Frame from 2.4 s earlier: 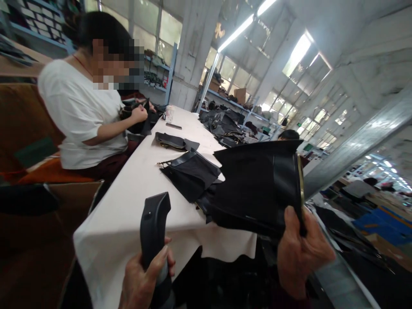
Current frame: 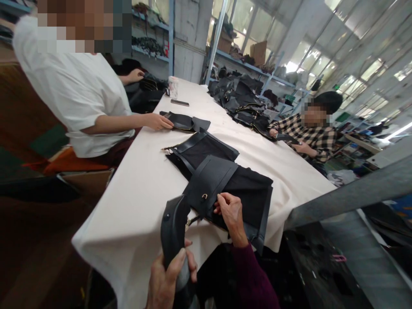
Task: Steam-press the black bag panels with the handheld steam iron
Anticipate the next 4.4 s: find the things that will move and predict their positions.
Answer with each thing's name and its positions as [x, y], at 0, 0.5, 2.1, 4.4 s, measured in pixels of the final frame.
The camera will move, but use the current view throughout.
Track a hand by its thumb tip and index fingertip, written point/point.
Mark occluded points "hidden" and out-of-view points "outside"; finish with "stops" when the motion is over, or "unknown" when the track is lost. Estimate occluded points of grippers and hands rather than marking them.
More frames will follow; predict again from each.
black handheld steam iron with hose: [173, 233] [189, 221] hidden [282, 275]
black bag panel with gold zipper: [233, 196] [235, 194] [231, 200] [210, 199]
left hand: [187, 242]/[188, 242] [204, 229]/[203, 235] [183, 200]/[187, 198] [161, 194]/[162, 194]

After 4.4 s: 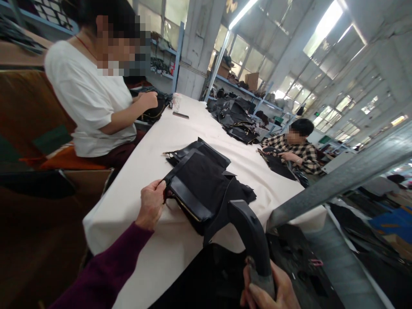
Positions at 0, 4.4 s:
black handheld steam iron with hose: [251, 232] [198, 186]
black bag panel with gold zipper: [205, 189] [208, 179]
left hand: [169, 181]/[169, 182] [178, 167]/[179, 160]
right hand: [247, 278]/[246, 273] [193, 211]/[196, 205]

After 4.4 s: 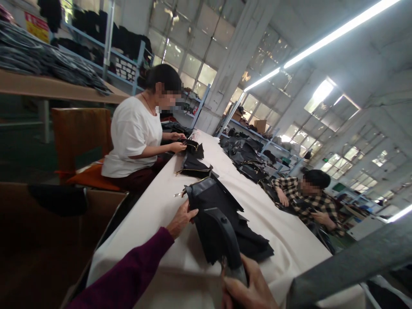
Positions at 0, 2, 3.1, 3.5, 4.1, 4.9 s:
black handheld steam iron with hose: [224, 239] [213, 218] hidden hidden [232, 236] [242, 235]
black bag panel with gold zipper: [227, 227] hidden [200, 175] [187, 218] stops
right hand: [221, 271]/[220, 262] [205, 225]/[207, 232] unknown

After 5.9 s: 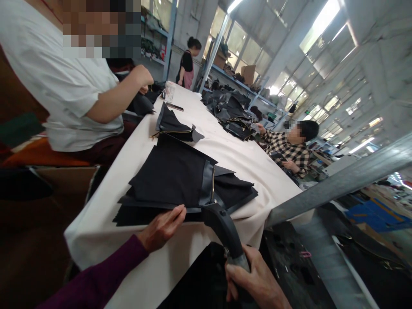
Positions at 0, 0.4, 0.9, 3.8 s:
black handheld steam iron with hose: [224, 227] [215, 222] [210, 226] [157, 244]
black bag panel with gold zipper: [171, 182] [166, 184] [167, 185] [168, 194]
left hand: [175, 218]/[187, 212] [172, 221]/[181, 214] [170, 219]/[181, 214] [126, 220]/[135, 215]
right hand: [227, 267]/[227, 263] [215, 257]/[218, 258] [213, 260]/[213, 256] [158, 295]/[161, 266]

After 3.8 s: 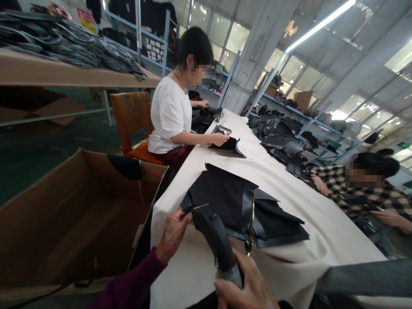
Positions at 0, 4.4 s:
left hand: [196, 211]/[199, 210] [254, 209]/[254, 213]

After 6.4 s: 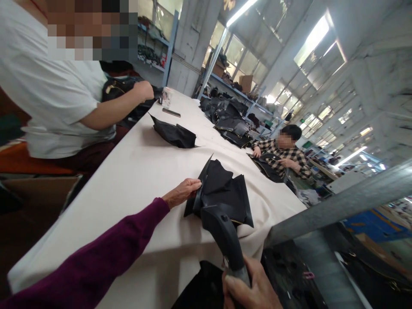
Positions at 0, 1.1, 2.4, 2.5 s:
black handheld steam iron with hose: hidden [227, 217] [257, 181] [264, 175]
black bag panel with gold zipper: [220, 191] [229, 194] [226, 211] [226, 212]
left hand: [206, 185]/[200, 191] [209, 198]/[204, 203] [209, 196]/[216, 198] [208, 195]/[218, 195]

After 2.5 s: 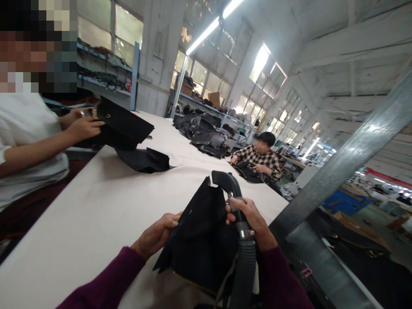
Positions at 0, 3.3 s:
black handheld steam iron with hose: [232, 189] outside
black bag panel with gold zipper: [201, 240] [180, 233]
left hand: [179, 226]/[189, 223] [187, 250]/[184, 261]
right hand: [230, 197]/[228, 203] outside

